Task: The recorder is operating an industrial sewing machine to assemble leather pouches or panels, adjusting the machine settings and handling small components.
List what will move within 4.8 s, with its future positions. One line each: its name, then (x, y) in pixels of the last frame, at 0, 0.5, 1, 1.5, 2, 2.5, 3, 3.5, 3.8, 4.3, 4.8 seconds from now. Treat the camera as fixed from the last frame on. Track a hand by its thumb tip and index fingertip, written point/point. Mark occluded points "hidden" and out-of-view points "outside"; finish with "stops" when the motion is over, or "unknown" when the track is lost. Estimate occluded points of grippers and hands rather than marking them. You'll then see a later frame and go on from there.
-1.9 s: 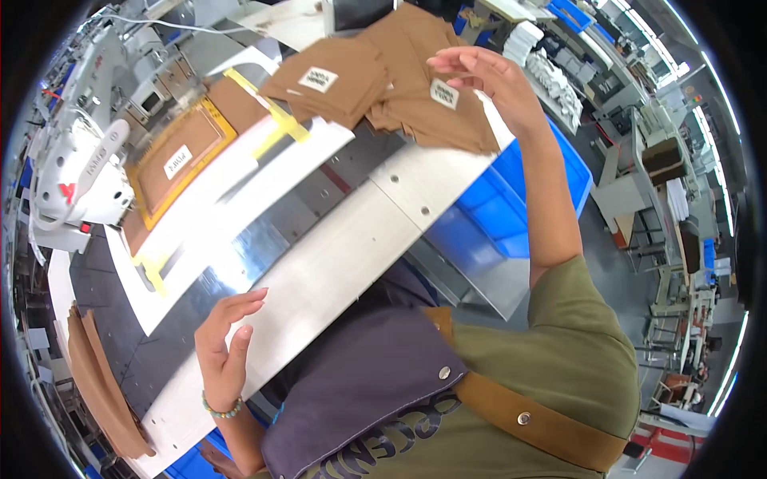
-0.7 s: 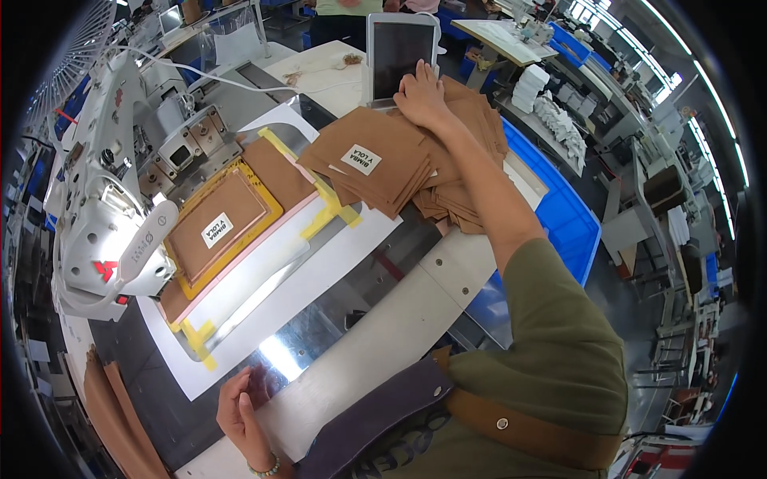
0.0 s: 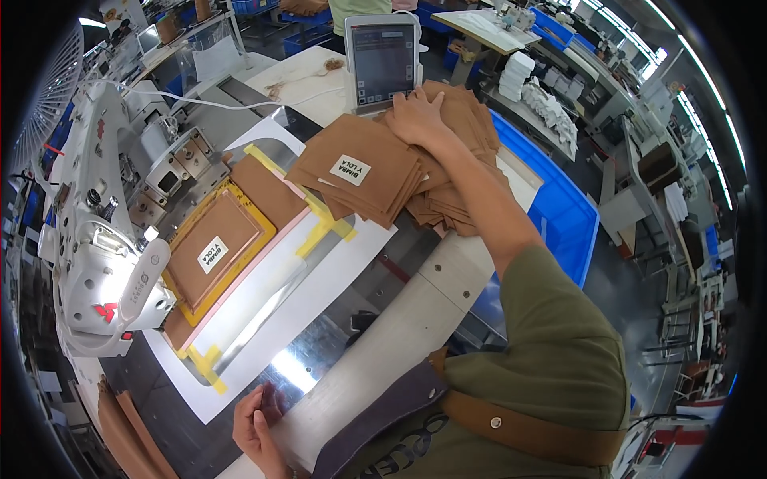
left hand: (255, 411)/(259, 395) (255, 411)/(260, 396) (253, 409)/(260, 396) (258, 410)/(264, 396) (259, 410)/(264, 396) (249, 412)/(254, 399) (234, 406)/(228, 388) (211, 380)/(193, 355) (208, 364)/(191, 337) (215, 342)/(197, 320) (224, 342)/(202, 318)
right hand: (389, 114)/(400, 97) (391, 102)/(400, 88) (384, 114)/(394, 102) (380, 111)/(390, 99) (394, 88)/(400, 78) (392, 84)/(395, 74) (399, 76)/(402, 63) (402, 76)/(403, 60) stops

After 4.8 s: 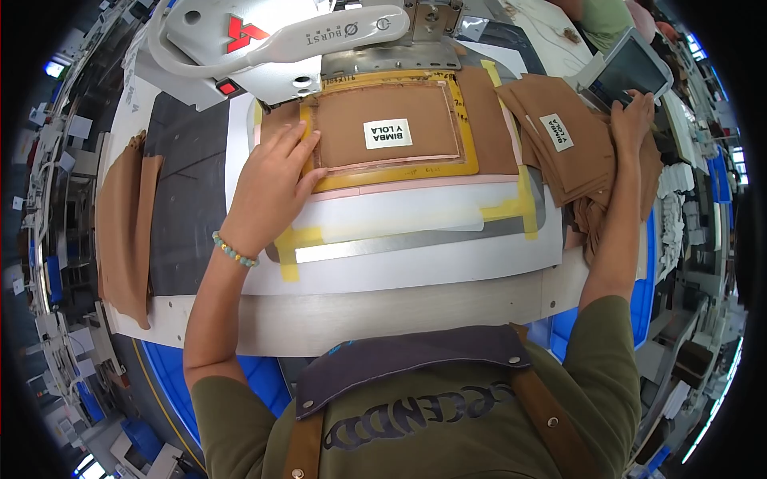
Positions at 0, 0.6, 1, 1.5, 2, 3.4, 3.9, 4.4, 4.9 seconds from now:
left hand: (319, 173)/(316, 134) (325, 177)/(328, 142) (335, 155)/(338, 127) (352, 136)/(352, 110) (365, 125)/(360, 103) (355, 112)/(365, 93) (355, 112)/(366, 93) (341, 120)/(361, 95) (345, 115)/(361, 88)
right hand: (620, 100)/(631, 89) (617, 98)/(629, 88) (614, 97)/(626, 88) (612, 98)/(623, 88) (609, 98)/(621, 89) (544, 120)/(534, 99) (517, 145)/(504, 135) (537, 128)/(529, 113) (609, 100)/(621, 99)

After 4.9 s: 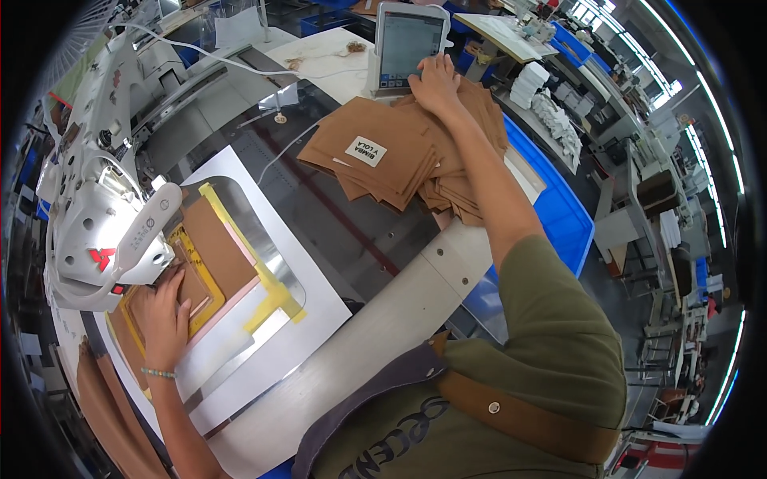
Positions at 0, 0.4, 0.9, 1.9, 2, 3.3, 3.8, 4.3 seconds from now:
left hand: (183, 303)/(178, 271) (183, 303)/(179, 271) (189, 291)/(186, 267) (191, 299)/(190, 272) (191, 303)/(192, 275) (191, 293)/(186, 269) (180, 296)/(174, 273) (126, 287)/(99, 278)
right hand: (409, 79)/(421, 66) (412, 82)/(420, 71) (334, 193)/(320, 181) (339, 200)/(326, 191) stops

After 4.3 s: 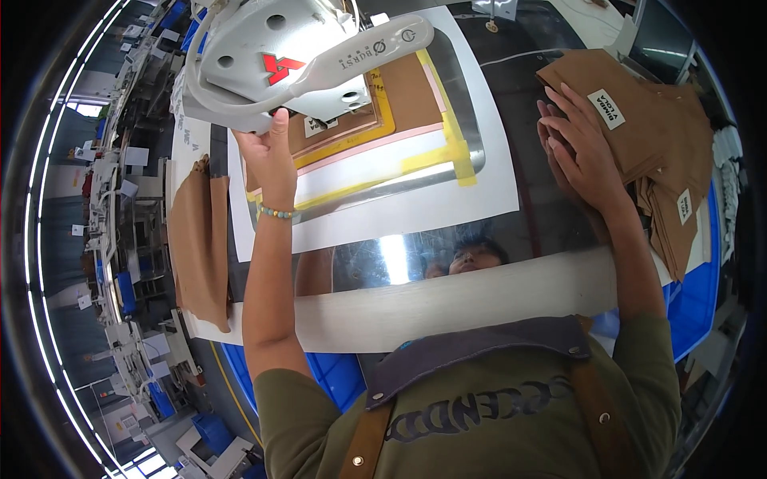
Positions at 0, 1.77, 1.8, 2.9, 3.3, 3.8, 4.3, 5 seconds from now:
small dark metal bobbin case: hidden hidden hidden hidden hidden (349, 394) (331, 250) (318, 260)
left hand: (283, 115)/(249, 99) (419, 296)/(419, 287) (419, 296)/(418, 286) (387, 290)/(384, 282) (374, 295)/(371, 286) (344, 397)/(346, 378) (343, 262)/(325, 230) (309, 235)/(325, 228)
right hand: (560, 140)/(550, 123) (413, 116)/(394, 105) (421, 112)/(400, 104) (673, 61)/(684, 76) (674, 55)/(686, 74) (679, 54)/(680, 61) (688, 65)/(674, 42) (690, 74)/(678, 47)

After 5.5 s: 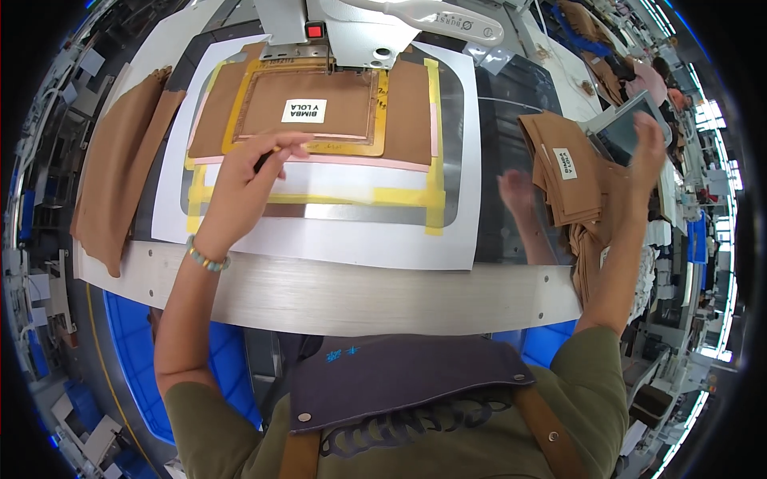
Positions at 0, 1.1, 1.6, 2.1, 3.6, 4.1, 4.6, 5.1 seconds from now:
left hand: (286, 150)/(306, 140) (335, 124)/(359, 102) (336, 127)/(360, 104) (334, 123)/(351, 100) (337, 117)/(349, 101) stops
right hand: (643, 117)/(638, 112) (379, 107)/(379, 108) (394, 107)/(394, 111) (413, 118)/(408, 108) (389, 115)/(391, 117) (429, 118)/(420, 117) (393, 117)/(402, 110) (391, 120)/(388, 119)

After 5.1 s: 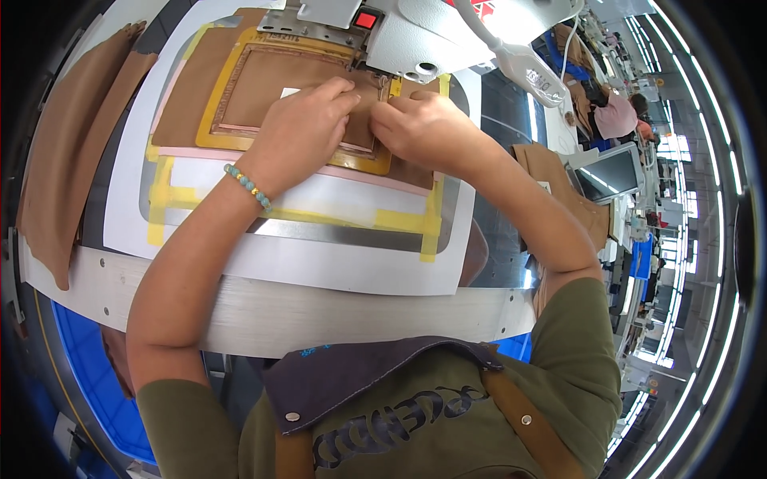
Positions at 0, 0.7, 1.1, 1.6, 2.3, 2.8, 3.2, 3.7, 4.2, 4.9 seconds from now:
left hand: (339, 117)/(352, 99) (341, 116)/(352, 99) (339, 121)/(350, 103) (340, 122)/(350, 103) (340, 121)/(354, 98) (338, 125)/(363, 105) (337, 127)/(366, 104) (343, 129)/(365, 112) stops
right hand: (391, 129)/(389, 127) (437, 103)/(437, 99) (399, 111)/(393, 100) (383, 106)/(390, 108) (421, 110)/(418, 105) (389, 106)/(389, 109) (393, 110)/(398, 113) (424, 116)/(422, 123) (405, 133)/(406, 133) (396, 135)/(392, 134)

